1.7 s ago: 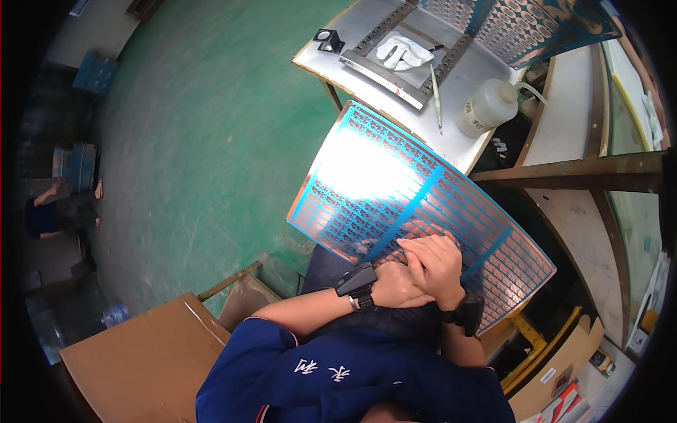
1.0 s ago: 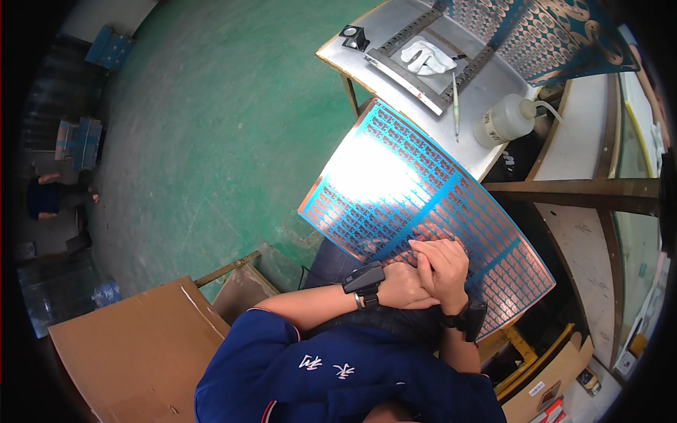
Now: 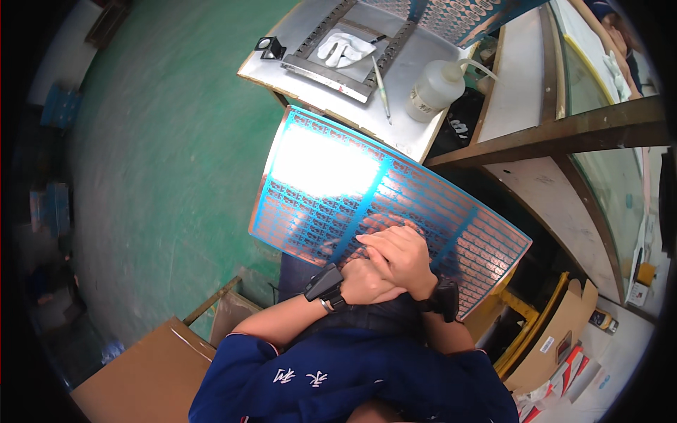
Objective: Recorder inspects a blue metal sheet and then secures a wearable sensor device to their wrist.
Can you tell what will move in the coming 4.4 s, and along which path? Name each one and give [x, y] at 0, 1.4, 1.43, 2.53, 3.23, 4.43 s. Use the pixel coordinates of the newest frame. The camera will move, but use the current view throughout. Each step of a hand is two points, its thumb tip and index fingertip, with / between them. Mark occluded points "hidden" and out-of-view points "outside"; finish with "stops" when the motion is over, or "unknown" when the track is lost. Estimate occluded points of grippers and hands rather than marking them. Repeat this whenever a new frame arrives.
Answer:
left hand: [403, 292]/[398, 278] [403, 295]/[423, 275] [401, 294]/[421, 276] [405, 294]/[416, 280] [405, 299]/[423, 285] [414, 325]/[419, 317]
right hand: [369, 248]/[364, 239] [369, 244]/[364, 236] [369, 244]/[364, 237] [368, 243]/[365, 236] [373, 243]/[368, 234] [416, 250]/[399, 240]

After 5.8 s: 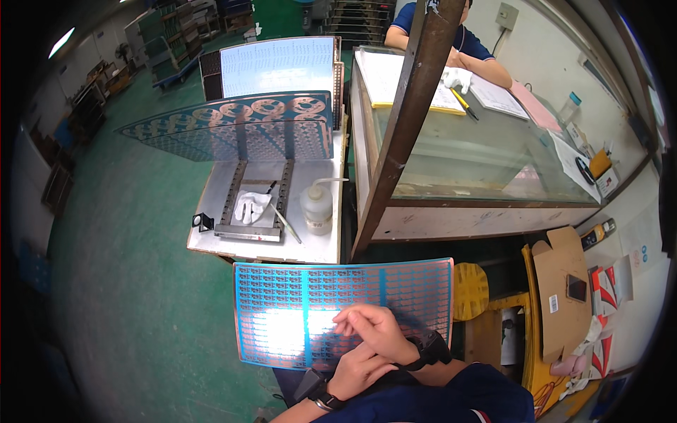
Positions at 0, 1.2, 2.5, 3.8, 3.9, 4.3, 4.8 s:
left hand: [393, 368]/[390, 359] [386, 367]/[386, 355] [368, 348]/[370, 336] [341, 308]/[347, 310] [346, 312]/[349, 313] [356, 325]/[349, 326] [365, 331]/[359, 330]
right hand: [350, 315]/[334, 320] [334, 406]/[316, 377] [339, 382]/[315, 355] [319, 383]/[310, 385] [322, 383]/[314, 384] [332, 392]/[326, 384] [338, 386]/[339, 374]

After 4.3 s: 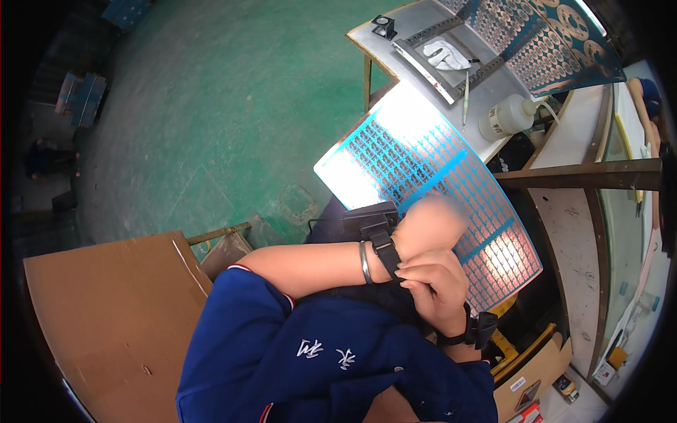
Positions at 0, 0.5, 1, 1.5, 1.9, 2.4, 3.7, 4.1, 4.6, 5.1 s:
left hand: [449, 236]/[443, 231] [449, 249]/[446, 243] [495, 219]/[496, 232] [441, 264]/[431, 261] [425, 261]/[417, 259] [457, 207]/[452, 202] [451, 223]/[451, 212] [467, 207]/[467, 199] [459, 203]/[459, 192] [451, 205]/[449, 197]
right hand: [395, 283]/[402, 272] [429, 289]/[437, 277] [423, 293]/[435, 282] [441, 282]/[450, 268] [478, 269]/[476, 254] [403, 266]/[433, 243] [411, 255]/[422, 235] [409, 260]/[419, 244] [412, 245]/[439, 225] [412, 247]/[429, 242]

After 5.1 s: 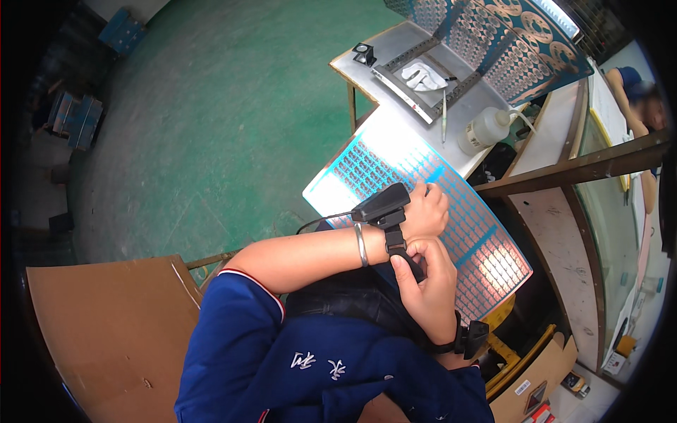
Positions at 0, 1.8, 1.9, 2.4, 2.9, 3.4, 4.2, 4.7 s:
left hand: [433, 219]/[430, 212] [515, 302]/[514, 324] [515, 311]/[510, 333] [485, 322]/[482, 316] [489, 333]/[481, 325] [514, 287]/[513, 285] [489, 198]/[490, 193] [486, 193]/[488, 189]
right hand: [393, 259]/[409, 253] [367, 291]/[374, 268] [366, 289]/[374, 264] [369, 284]/[377, 243] [378, 302]/[385, 249] [378, 306]/[398, 234] [380, 282]/[385, 283] [381, 263]/[390, 261]

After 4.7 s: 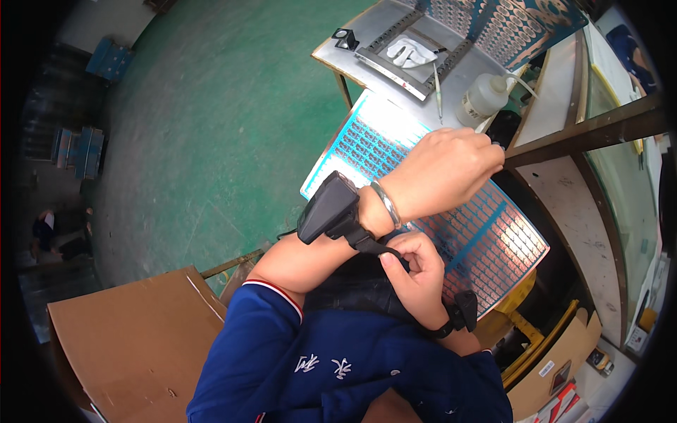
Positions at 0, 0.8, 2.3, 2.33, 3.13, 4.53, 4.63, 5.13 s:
left hand: [488, 171]/[490, 165] [452, 144]/[459, 138] [495, 183]/[488, 183] [496, 183]/[489, 184] [485, 199]/[481, 195] [508, 227]/[509, 225] [513, 248]/[513, 248] [494, 253]/[498, 256]
right hand: [382, 256]/[391, 253] [373, 308]/[391, 307] [372, 256]/[386, 247] [373, 255]/[387, 245] [387, 245]/[384, 234] [370, 270]/[388, 250] [374, 259]/[382, 242] [393, 259]/[396, 241]

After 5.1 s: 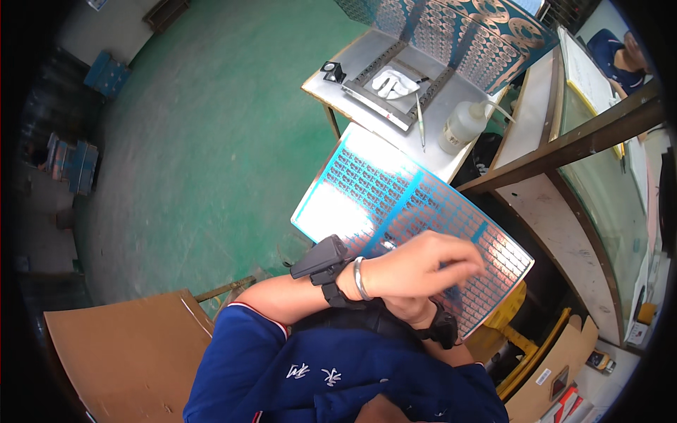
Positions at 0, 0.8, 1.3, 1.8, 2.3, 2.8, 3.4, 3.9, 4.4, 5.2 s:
left hand: [473, 270]/[478, 272] [466, 263]/[470, 263] [466, 294]/[468, 291] [482, 267]/[480, 263] [442, 254]/[452, 232] [430, 308]/[441, 289] [423, 311]/[421, 306] [428, 311]/[425, 303] [425, 313]/[411, 307] [426, 322]/[428, 314]
right hand: [379, 281]/[382, 264] [353, 304]/[354, 284] [365, 318]/[366, 265] [407, 295]/[409, 247] [495, 229]/[489, 238] [476, 216]/[469, 207] [474, 214]/[469, 203] [452, 219]/[452, 207] [441, 223]/[439, 212] [436, 229]/[435, 215]

